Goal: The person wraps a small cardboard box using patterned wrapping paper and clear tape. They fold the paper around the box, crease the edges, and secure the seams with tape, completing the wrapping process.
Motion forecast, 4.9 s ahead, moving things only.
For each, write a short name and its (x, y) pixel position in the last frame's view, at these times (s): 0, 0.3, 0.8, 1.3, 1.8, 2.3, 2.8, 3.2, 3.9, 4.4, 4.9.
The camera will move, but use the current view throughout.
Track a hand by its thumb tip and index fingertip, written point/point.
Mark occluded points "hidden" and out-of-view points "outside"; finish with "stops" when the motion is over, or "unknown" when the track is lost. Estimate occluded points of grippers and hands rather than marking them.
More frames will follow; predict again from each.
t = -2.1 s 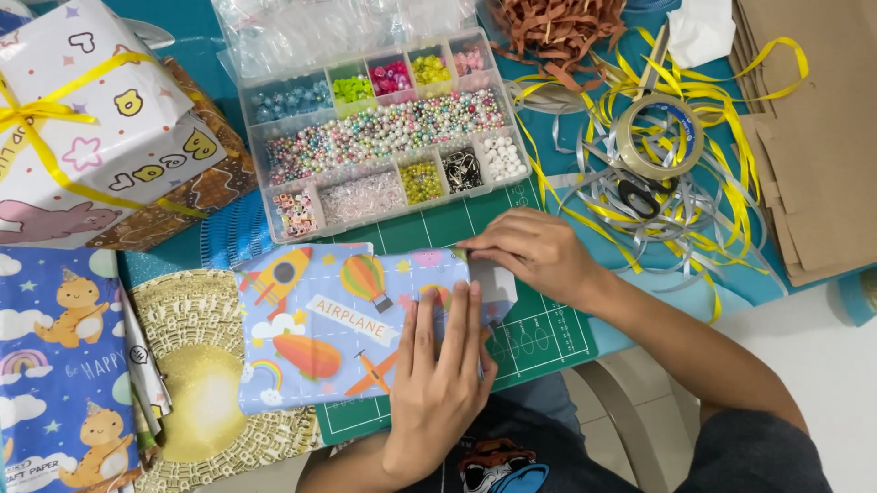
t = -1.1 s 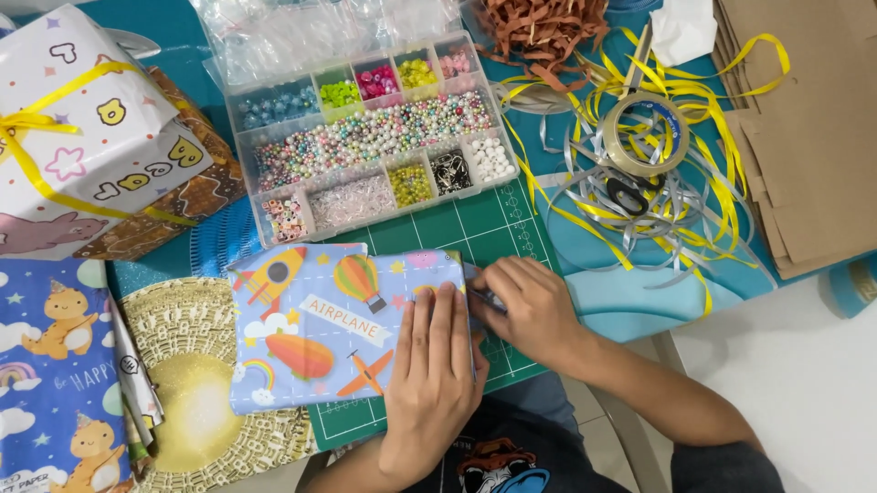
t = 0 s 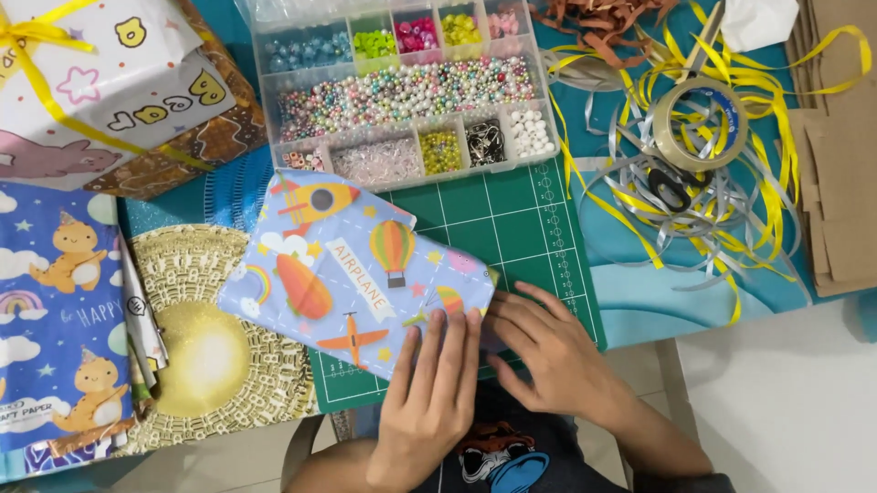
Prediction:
box in blue airplane-print wrapping paper: (359, 278) (360, 278) (358, 280) (367, 274) (380, 283) (379, 286) (380, 284) (373, 271) (370, 275) (371, 271) (368, 262)
roll of clear tape: (699, 123) (699, 123) (699, 123) (699, 123) (699, 123) (699, 123) (699, 123) (699, 123) (699, 123) (701, 124) (692, 153)
left hand: (470, 363)/(472, 314) (476, 343)/(475, 314) (473, 331)/(474, 314) (479, 334)/(481, 327) (482, 368)/(479, 358) (477, 376)/(481, 354) (454, 375)/(473, 355) (450, 360)/(468, 342) (461, 362)/(464, 359) (473, 347)/(477, 345) (471, 336)/(478, 325)
right hand: (492, 355)/(478, 319) (500, 375)/(482, 334) (512, 364)/(493, 313) (489, 381)/(507, 355) (509, 405)/(495, 392) (494, 384)/(490, 381) (499, 374)/(481, 377) (481, 355)/(499, 358) (487, 357)/(483, 355) (676, 152)/(699, 140) (677, 215)/(694, 203)

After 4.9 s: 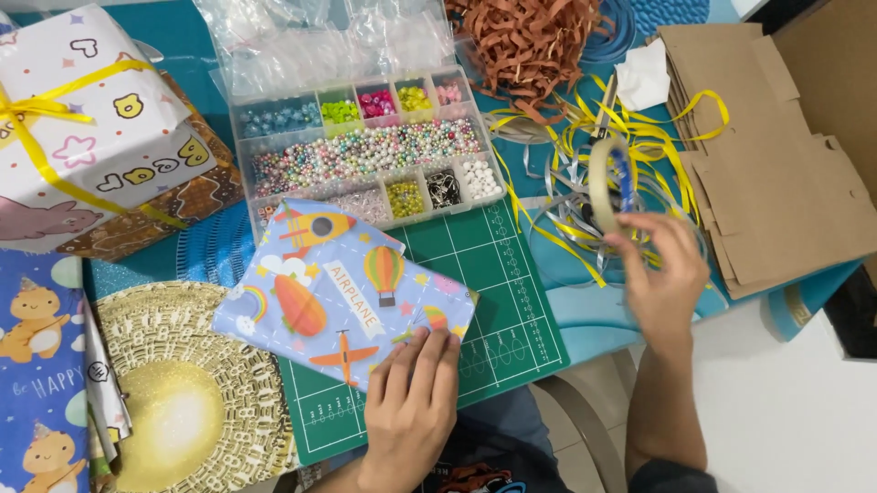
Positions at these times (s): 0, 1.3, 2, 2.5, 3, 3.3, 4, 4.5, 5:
roll of clear tape: (611, 183) (499, 404) (478, 436) (448, 421) (427, 384) (423, 378) (420, 404) (420, 398) (426, 396)
black-handled scissors: (598, 219) (598, 219) (598, 219) (593, 217) (601, 208) (665, 189) (536, 325) (525, 315) (568, 239)
left hand: (450, 352)/(455, 342) (549, 454)/(469, 325) (514, 469)/(483, 328) (478, 467)/(469, 319) (454, 399)/(423, 276) (447, 390)/(421, 271) (454, 406)/(453, 280) (459, 405)/(453, 278) (460, 414)/(430, 272)
right hand: (608, 233)/(620, 222) (498, 381)/(495, 361) (495, 338)/(487, 324) (576, 207)/(558, 204) (603, 227)/(598, 193) (666, 210)/(668, 170) (550, 373)/(507, 325) (531, 345)/(496, 320) (571, 271)/(545, 224)

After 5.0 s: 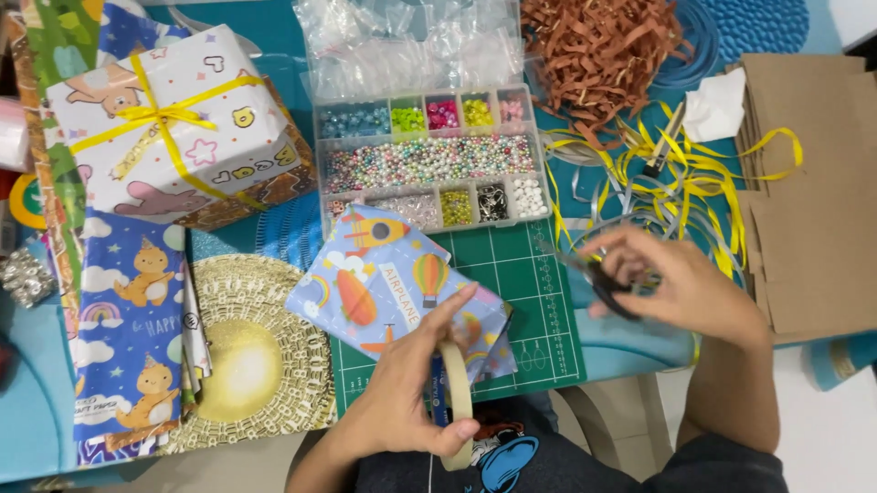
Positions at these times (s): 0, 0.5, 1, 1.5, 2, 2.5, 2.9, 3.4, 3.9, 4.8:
roll of clear tape: (452, 404) (469, 387) (657, 200) (638, 214) stops
black-handled scissors: (600, 279) (617, 255) stops
cut strip of clear tape: (462, 301) (435, 304) (466, 301) (510, 313) (565, 340) (515, 371) (505, 380) (501, 370) (498, 370) (516, 337)
left hand: (478, 424)/(470, 294) (506, 422)/(431, 296) (495, 369)/(469, 305) (504, 344)/(510, 316) (497, 362)/(473, 312) (476, 373)/(485, 330) (469, 382)/(485, 339) (481, 378)/(486, 339) (471, 377)/(487, 339) (477, 368)/(486, 340)
right hand: (600, 305)/(582, 258) (567, 331)/(560, 297) (638, 238)/(642, 217) (513, 328)/(506, 310) (568, 364)/(567, 364) (511, 384)/(507, 387) (505, 393)/(505, 399) (504, 382)/(507, 381) (501, 389)/(506, 383) (525, 342)/(559, 337)

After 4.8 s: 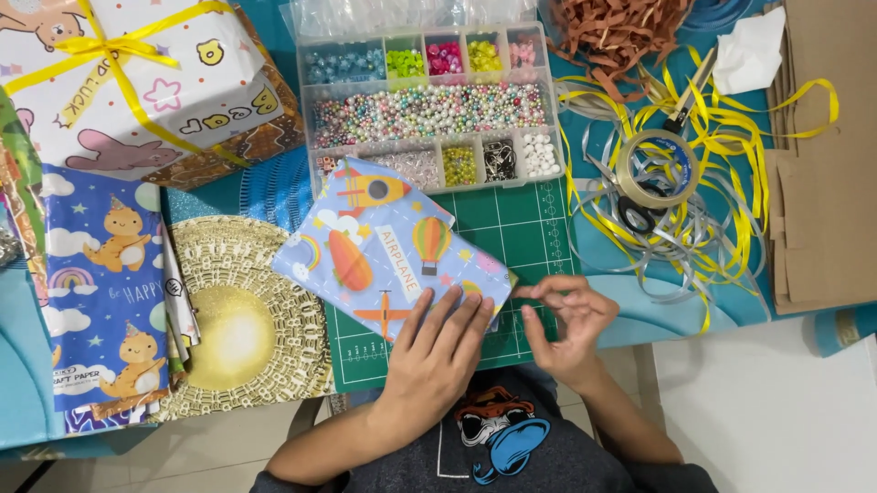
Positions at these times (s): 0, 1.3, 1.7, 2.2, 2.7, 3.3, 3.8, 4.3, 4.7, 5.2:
cut strip of clear tape: (521, 300) (509, 316) (503, 314) (514, 316) (498, 312) (497, 302) (491, 301) (490, 298) hidden hidden
right hand: (530, 306)/(568, 300) (495, 333)/(509, 329) (493, 326)/(503, 326) (503, 328)/(511, 327) (493, 323)/(496, 320) (490, 319)/(490, 316) (485, 324)/(497, 281) (481, 311)/(503, 255) (482, 316)/(516, 242) (498, 330)/(525, 232)

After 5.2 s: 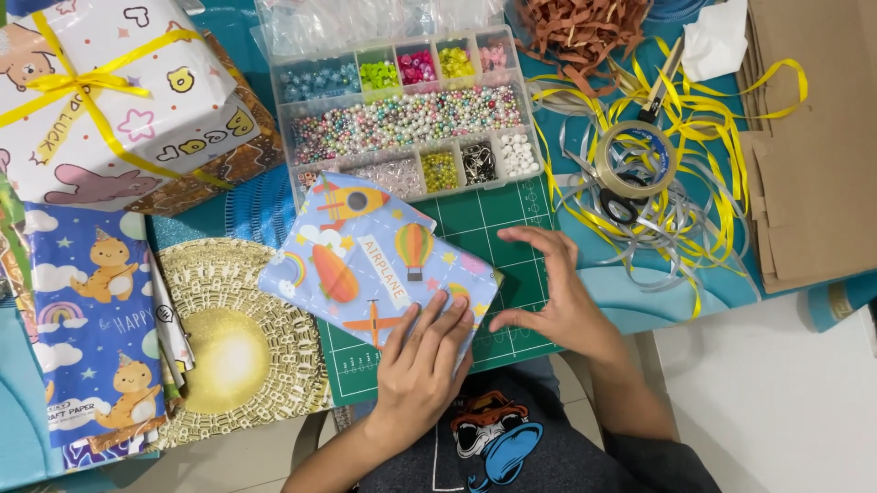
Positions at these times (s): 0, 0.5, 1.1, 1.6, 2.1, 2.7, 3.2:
box in blue airplane-print wrapping paper: (381, 267) (380, 277) (377, 287) (471, 268) (458, 300) (446, 285) (439, 285)
left hand: (467, 334)/(471, 314) (410, 386)/(385, 377) (403, 388)/(326, 336) (420, 379)/(360, 305) (406, 392)/(402, 289) (487, 346)/(473, 255) (496, 355)/(505, 274)
right hand: (492, 333)/(511, 234) (507, 283)/(486, 237) (468, 312)/(454, 287) (483, 346)/(506, 271) (571, 322)/(564, 298) (523, 300)/(562, 245) (536, 273)/(549, 234)

